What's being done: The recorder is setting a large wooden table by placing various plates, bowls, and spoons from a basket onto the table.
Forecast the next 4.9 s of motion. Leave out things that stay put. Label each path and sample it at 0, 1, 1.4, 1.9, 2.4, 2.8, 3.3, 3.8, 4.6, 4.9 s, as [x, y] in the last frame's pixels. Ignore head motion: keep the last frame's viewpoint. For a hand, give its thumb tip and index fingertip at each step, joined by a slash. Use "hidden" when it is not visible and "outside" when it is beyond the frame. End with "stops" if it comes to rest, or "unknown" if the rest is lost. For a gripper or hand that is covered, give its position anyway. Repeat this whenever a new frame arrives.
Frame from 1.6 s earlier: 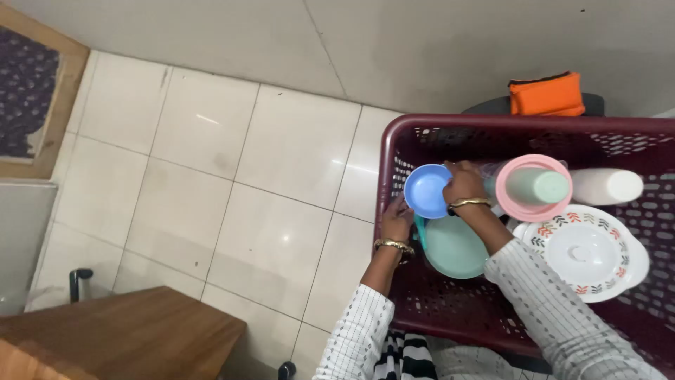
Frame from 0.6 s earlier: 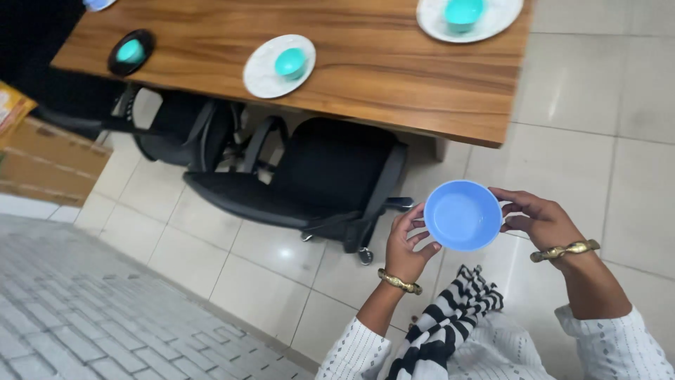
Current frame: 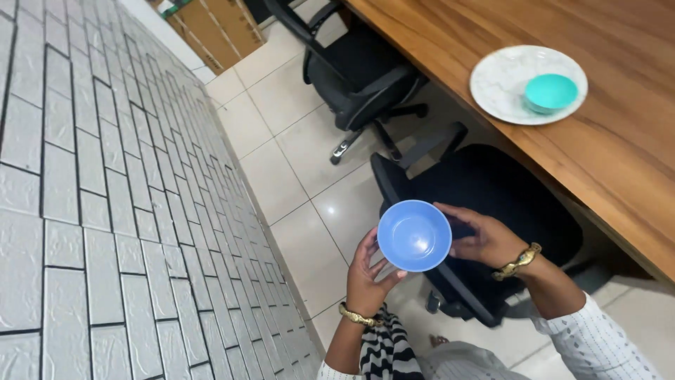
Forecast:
blue plastic bowl: [415, 235] outside outside outside outside outside outside outside outside outside
left hand: [406, 273]/[376, 229] [238, 76]/[229, 58] [214, 22]/[210, 7] outside outside outside outside outside outside outside
right hand: [452, 252]/[437, 205] [256, 63]/[257, 38] [230, 15]/outside outside outside outside outside outside outside outside

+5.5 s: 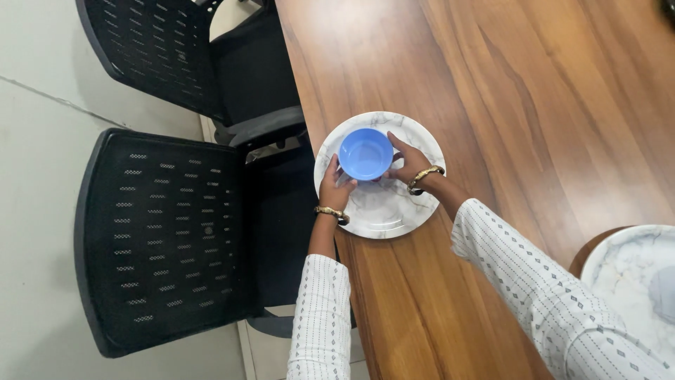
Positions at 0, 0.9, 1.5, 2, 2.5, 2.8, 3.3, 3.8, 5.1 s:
blue plastic bowl: [365, 154] [480, 184] hidden hidden hidden hidden hidden hidden hidden
left hand: [355, 182]/[335, 154] outside outside outside outside outside outside outside outside
right hand: [385, 178]/[389, 130] outside outside outside outside outside outside outside outside

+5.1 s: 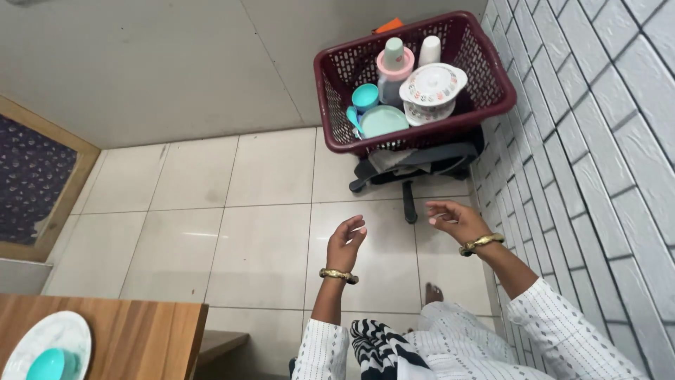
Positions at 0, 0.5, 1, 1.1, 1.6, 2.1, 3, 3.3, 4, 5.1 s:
teal plastic bowl: [365, 96] [365, 96] [365, 96] [366, 104] [361, 88] [298, 73] outside outside hidden hidden
left hand: [365, 231]/[360, 218] [358, 137]/[354, 132] [360, 129]/[359, 125] [364, 132]/[360, 126] [369, 125]/[355, 116] [313, 123]/[297, 122] outside outside unknown
right hand: [431, 223]/[428, 204] [384, 127]/[382, 120] [368, 135]/[380, 132] [368, 136]/[381, 133] [367, 124]/[385, 118] [331, 113]/[332, 100] outside outside outside unknown

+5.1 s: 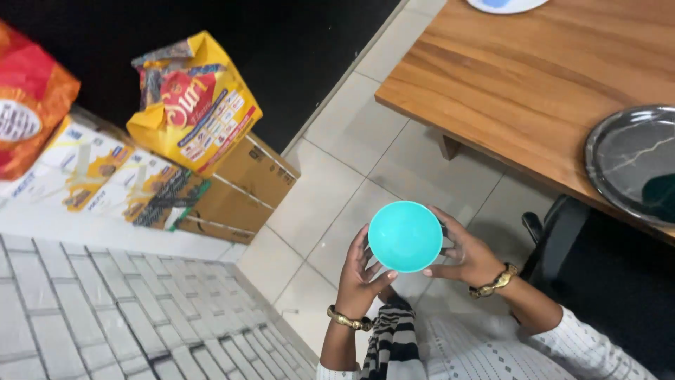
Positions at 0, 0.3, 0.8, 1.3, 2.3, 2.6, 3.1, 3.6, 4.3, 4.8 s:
teal plastic bowl: [405, 236] [372, 125] [363, 6] outside outside outside outside outside outside outside
left hand: [395, 277]/[367, 229] [359, 162]/[351, 125] [348, 47]/[348, 22] outside outside outside outside outside outside outside
right hand: [428, 274]/[429, 209] [387, 167]/[404, 118] [368, 42]/[390, 6] outside outside outside outside outside outside outside

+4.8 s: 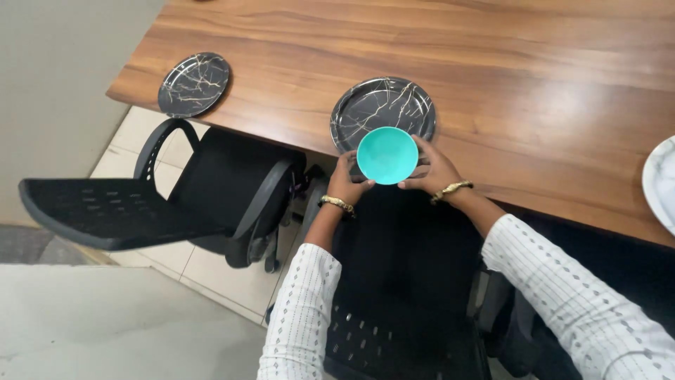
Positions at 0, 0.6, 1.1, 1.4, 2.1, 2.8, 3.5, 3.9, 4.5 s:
teal plastic bowl: [387, 155] [355, 122] [361, 127] [361, 127] [361, 127] [361, 127] hidden hidden hidden
left hand: [374, 183]/[356, 152] [347, 150]/[329, 128] [363, 193]/[352, 167] [430, 280]/[431, 249] outside/[256, 334] [41, 312]/[38, 289] [33, 213]/[37, 184] [22, 150]/[43, 130] [23, 63]/[36, 56]
right hand: [402, 188]/[413, 138] [365, 147]/[379, 108] [429, 179]/[437, 145] [544, 285]/[543, 252] [399, 367]/[392, 325] [156, 280]/[157, 255] [20, 212]/[34, 181] [45, 149]/[64, 131] [48, 66]/[63, 56]

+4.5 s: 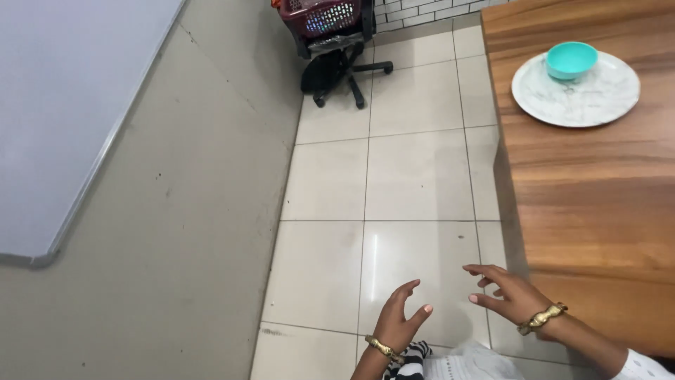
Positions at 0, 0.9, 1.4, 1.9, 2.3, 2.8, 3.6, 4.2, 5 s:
blue plastic bowl: hidden [307, 10] [307, 10] [307, 10] [303, 21] outside outside outside outside
left hand: [431, 307]/[415, 279] [298, 69]/[296, 67] outside [311, 62]/[308, 68] [316, 67]/[315, 72] [304, 25]/[301, 30] outside [422, 91]/[465, 82] [670, 246]/outside
right hand: [471, 299]/[463, 266] [334, 41]/[336, 35] outside [325, 50]/[327, 48] [325, 58]/[327, 54] [319, 26]/[323, 24] outside [418, 103]/[454, 118] outside

